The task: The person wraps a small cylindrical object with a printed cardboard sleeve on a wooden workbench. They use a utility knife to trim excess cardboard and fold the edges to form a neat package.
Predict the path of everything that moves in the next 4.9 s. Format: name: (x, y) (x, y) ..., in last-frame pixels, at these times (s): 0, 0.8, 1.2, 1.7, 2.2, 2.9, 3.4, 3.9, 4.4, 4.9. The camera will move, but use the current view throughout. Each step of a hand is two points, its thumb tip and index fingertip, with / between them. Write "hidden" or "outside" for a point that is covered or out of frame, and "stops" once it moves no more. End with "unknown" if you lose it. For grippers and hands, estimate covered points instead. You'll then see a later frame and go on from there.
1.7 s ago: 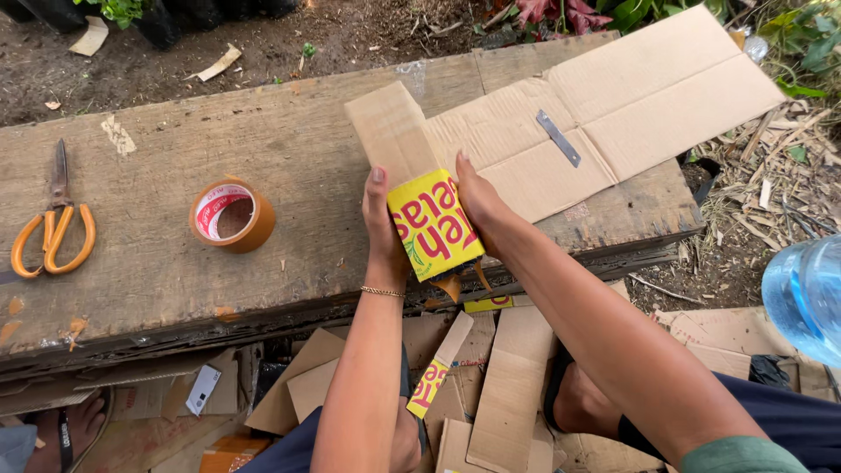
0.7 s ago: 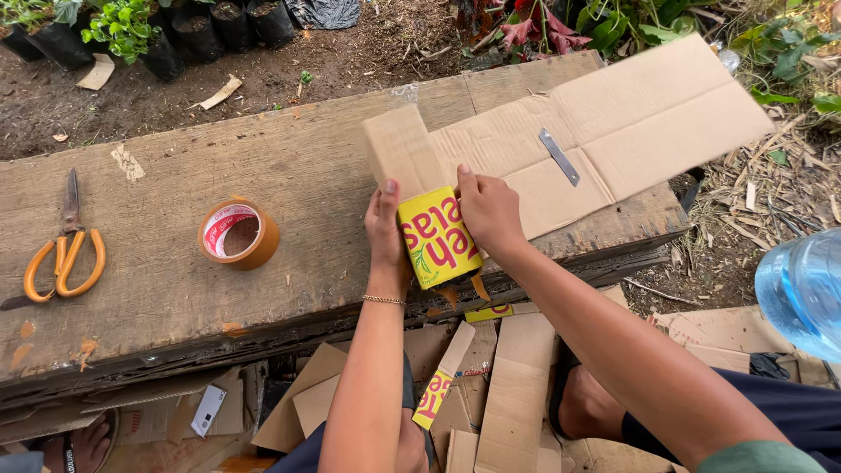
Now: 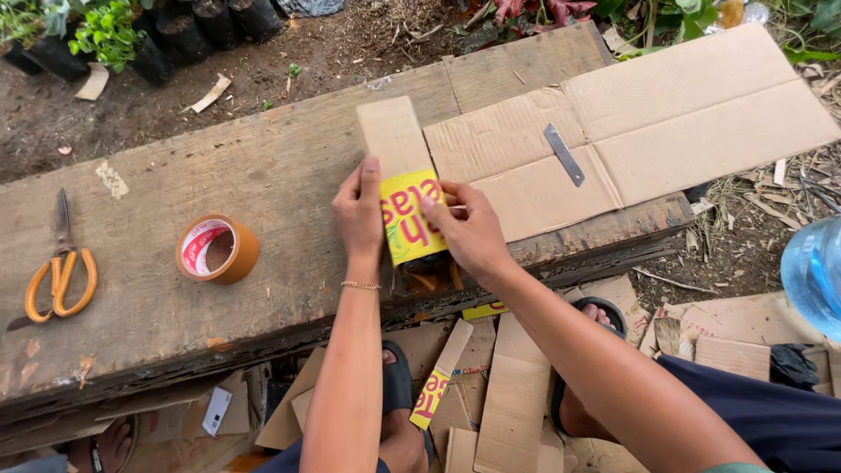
cardboard sheet folded into a yellow-green printed sleeve: (409, 184) (390, 187) (393, 192) (395, 189) (389, 189) (386, 185) (388, 188) (379, 179) (394, 194) (397, 190)
left hand: (371, 158)/(371, 160) (402, 215)/(374, 167) (401, 216)/(360, 171) (383, 210)/(359, 175) (380, 207)/(350, 166) (384, 199)/(354, 162) (380, 200)/(353, 164) (380, 196)/(343, 161) (401, 197)/(381, 170) (405, 196)/(384, 167)
right hand: (425, 202)/(433, 187) (451, 172)/(426, 193) (423, 159)/(408, 144) (422, 176)/(411, 151) (423, 219)/(429, 184) (419, 223)/(428, 188) (399, 174)/(421, 209) (392, 167)/(413, 188) (468, 166)/(483, 154) (556, 177)/(561, 174)

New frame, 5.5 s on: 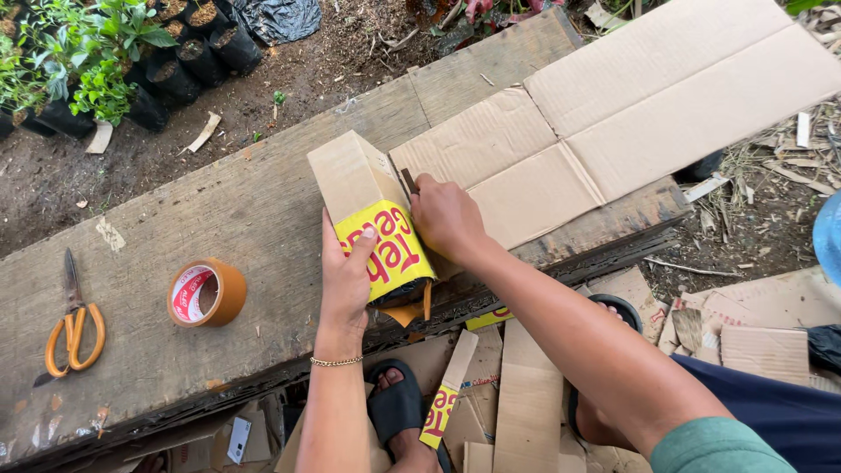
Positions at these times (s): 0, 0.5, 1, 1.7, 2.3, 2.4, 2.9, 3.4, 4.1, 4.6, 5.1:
gray utility knife blade: (410, 183) (398, 159) (394, 159) (385, 161) (389, 186) (394, 193) (427, 267) (441, 310) (392, 172) (383, 169) (422, 246)
right hand: (410, 195)/(421, 195) (406, 173)/(408, 167) (404, 174)/(408, 172) (394, 172)/(397, 173) (412, 195)/(413, 187) (415, 204)/(418, 200) (441, 267)/(449, 267) (467, 312)/(474, 308) (407, 175)/(406, 161) (399, 172)/(394, 167) (450, 242)/(452, 251)

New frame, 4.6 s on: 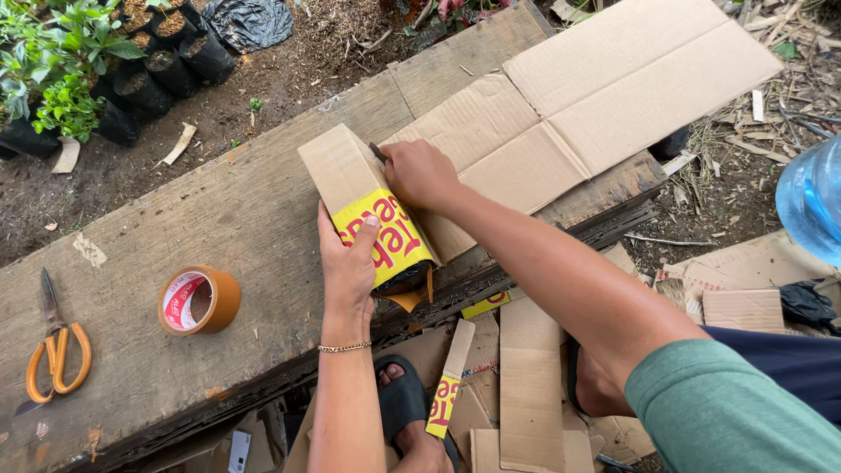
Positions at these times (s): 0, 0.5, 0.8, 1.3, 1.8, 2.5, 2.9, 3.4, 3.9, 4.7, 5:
cardboard sheet folded into a yellow-green printed sleeve: (364, 208) (363, 203) (363, 205) (367, 201) (358, 205) (363, 207) (370, 199) (379, 194) (397, 192) (409, 199) (411, 189)
gray utility knife blade: (378, 154) (422, 224) (467, 181) (535, 116) (518, 168) stops
left hand: (374, 215)/(338, 185) (372, 214)/(339, 188) (372, 214)/(348, 194) (373, 213)/(342, 207) (364, 216)/(348, 200) (339, 206)/(350, 195) (338, 202)/(363, 209) (345, 207)/(377, 205) (387, 205)/(390, 190) (434, 218)/(398, 195) (409, 206)/(386, 182)
right hand: (389, 162)/(384, 158) (444, 226)/(446, 236) (517, 280)/(503, 273) (559, 123)/(571, 100) (402, 190)/(389, 182) (378, 189)/(408, 226) (390, 175)/(403, 218) (406, 166)/(396, 212) (432, 167)/(451, 178) (455, 153)/(453, 145) (440, 173)/(432, 143)

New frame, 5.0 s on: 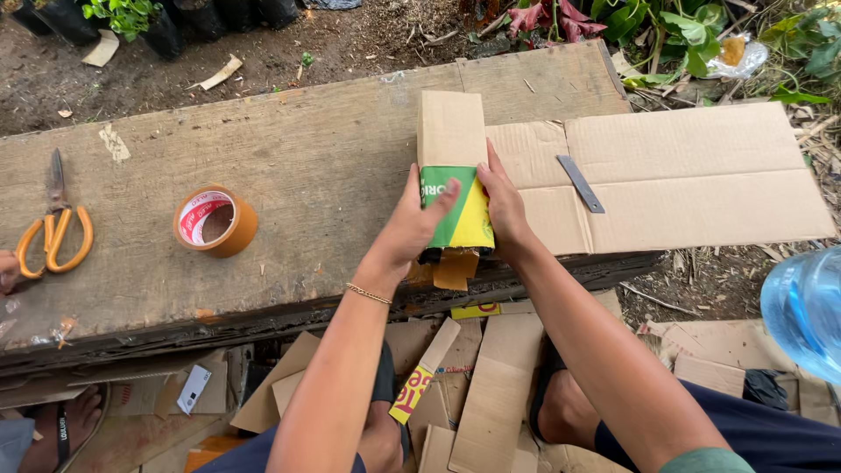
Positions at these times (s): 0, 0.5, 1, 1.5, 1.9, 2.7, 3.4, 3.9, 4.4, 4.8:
cardboard sheet folded into a yellow-green printed sleeve: (453, 175) (440, 188) stops
left hand: (454, 188)/(432, 162) (413, 188)/(399, 164) (423, 192)/(404, 164) (452, 208)/(412, 158) (432, 194)/(409, 157) (421, 178)/(402, 159) (419, 148)/(416, 141) (415, 153)/(420, 143) (409, 108)/(421, 129) (399, 105)/(376, 120)
right hand: (484, 168)/(481, 139) (467, 178)/(457, 148) (469, 178)/(456, 147) (475, 183)/(464, 151) (484, 182)/(469, 150) (467, 195)/(466, 153) (476, 178)/(459, 153) (463, 176)/(454, 134) stops

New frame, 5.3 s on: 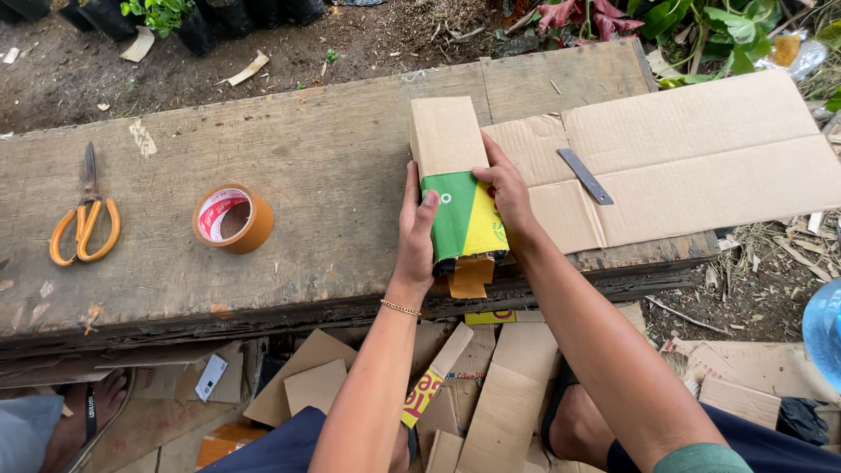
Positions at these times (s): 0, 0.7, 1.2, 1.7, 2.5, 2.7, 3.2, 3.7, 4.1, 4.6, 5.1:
left hand: (433, 193)/(415, 163) (433, 184)/(413, 155) (442, 193)/(422, 153) (437, 199)/(410, 158) (453, 206)/(412, 152) (459, 197)/(403, 144) (412, 173)/(411, 148) (436, 184)/(412, 145) (421, 169)/(412, 138) (429, 176)/(406, 130) (426, 175)/(409, 129)
right hand: (482, 175)/(472, 132) (486, 175)/(481, 143) (497, 175)/(483, 154) (490, 176)/(477, 157) (490, 173)/(489, 134) (478, 186)/(478, 143) (482, 177)/(474, 139) (477, 188)/(472, 143) (476, 183)/(471, 136) (465, 178)/(469, 124) (469, 180)/(466, 125)

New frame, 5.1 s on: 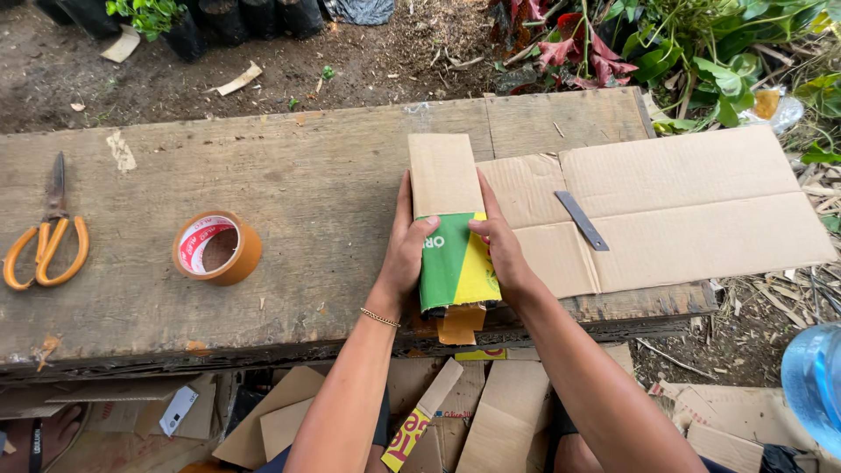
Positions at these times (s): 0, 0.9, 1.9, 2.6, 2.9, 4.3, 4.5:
gray utility knife blade: (581, 221) (581, 221) (584, 215) (490, 164) (484, 166) (475, 159) (477, 161)
left hand: (431, 222)/(413, 171) (417, 222)/(414, 180) (460, 238)/(442, 183) (457, 235)/(437, 181) (457, 235)/(435, 180) (455, 238)/(425, 176) (454, 239)/(421, 175)
right hand: (475, 229)/(472, 171) (483, 208)/(478, 175) (583, 230)/(603, 223) (490, 180)/(485, 162) (484, 182)/(479, 175) (484, 170)/(477, 173) (486, 172)/(478, 173)

